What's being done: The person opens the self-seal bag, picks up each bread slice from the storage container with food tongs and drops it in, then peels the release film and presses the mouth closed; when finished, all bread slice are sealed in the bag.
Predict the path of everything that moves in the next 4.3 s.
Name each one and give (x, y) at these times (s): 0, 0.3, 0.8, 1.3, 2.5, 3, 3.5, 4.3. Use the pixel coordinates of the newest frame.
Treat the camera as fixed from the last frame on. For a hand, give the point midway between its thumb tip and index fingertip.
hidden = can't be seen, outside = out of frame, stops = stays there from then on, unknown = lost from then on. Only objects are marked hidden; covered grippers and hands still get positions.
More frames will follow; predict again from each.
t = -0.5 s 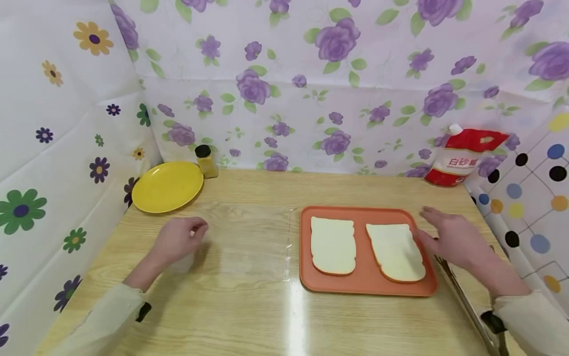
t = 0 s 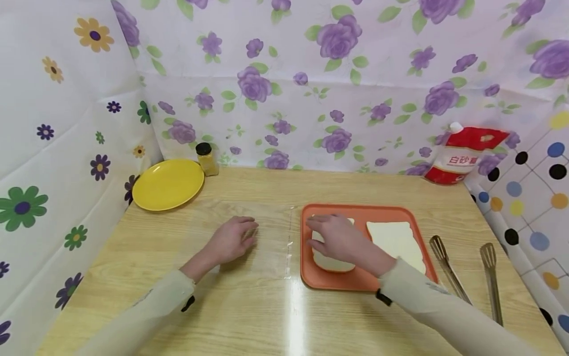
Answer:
left hand: (254, 231) (256, 231) (254, 234) (252, 232) (249, 230) (243, 226) (240, 215) (241, 219)
right hand: (303, 233) (281, 239) (279, 244) (279, 244) (273, 238) stops

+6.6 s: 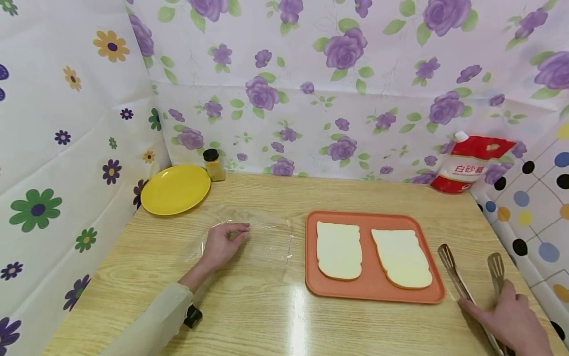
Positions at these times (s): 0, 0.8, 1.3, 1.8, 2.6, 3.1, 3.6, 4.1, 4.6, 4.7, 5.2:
metal food tongs: (484, 301) (468, 293) (433, 302) (426, 303) (425, 301) (427, 300) (429, 286) (410, 276) (379, 271) (370, 271) (344, 264)
white bread slice: (402, 258) (402, 258) (402, 258) (402, 258) (402, 256) (405, 246) (396, 233) (368, 229) (332, 236) (324, 240) (295, 247)
right hand: (476, 293) (458, 284) (426, 299) (419, 303) (422, 306) (424, 306) (426, 294) (409, 283) (376, 272) (370, 272) (347, 266)

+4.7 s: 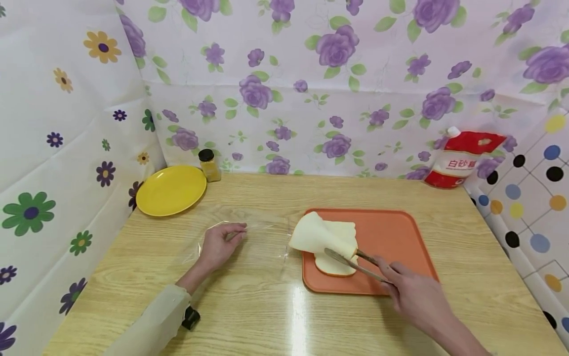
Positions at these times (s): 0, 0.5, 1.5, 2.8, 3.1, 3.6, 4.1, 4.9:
metal food tongs: (365, 266) (339, 261) (304, 245) (290, 248) (289, 247) (285, 247) stops
white bread slice: (320, 237) (291, 245) (259, 237) (250, 246) (248, 246) (246, 244) (243, 251) (248, 246)
right hand: (365, 268) (343, 262) (307, 246) (295, 247) (294, 248) stops

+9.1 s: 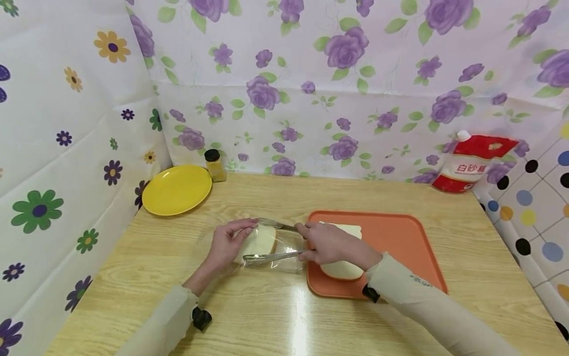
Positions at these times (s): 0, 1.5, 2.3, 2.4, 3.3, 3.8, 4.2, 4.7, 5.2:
metal food tongs: (284, 241) (315, 237) (364, 278) (366, 282) (351, 296) (348, 294) (348, 292) (355, 291) (354, 276)
white bread slice: (341, 250) (341, 250) (341, 250) (341, 250) (341, 250) (342, 250) (343, 242) (335, 242) (313, 243)
right hand: (292, 241) (317, 241) (368, 293) (368, 297) (350, 304) (344, 306) (345, 307) (358, 307) (363, 288)

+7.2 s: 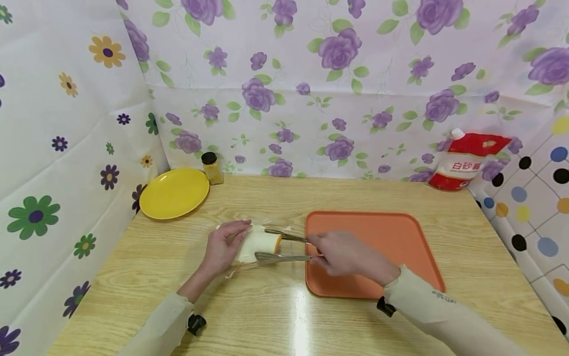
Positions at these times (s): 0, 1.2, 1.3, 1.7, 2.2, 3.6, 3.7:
metal food tongs: (296, 248) (283, 248) (283, 248) (280, 251) (280, 250) (292, 251) (297, 250)
white bread slice: (256, 243) (249, 247) (248, 247) (245, 251) (247, 250) stops
right hand: (306, 251) (293, 247) (293, 247) (291, 249) (290, 249) (300, 251) (302, 249)

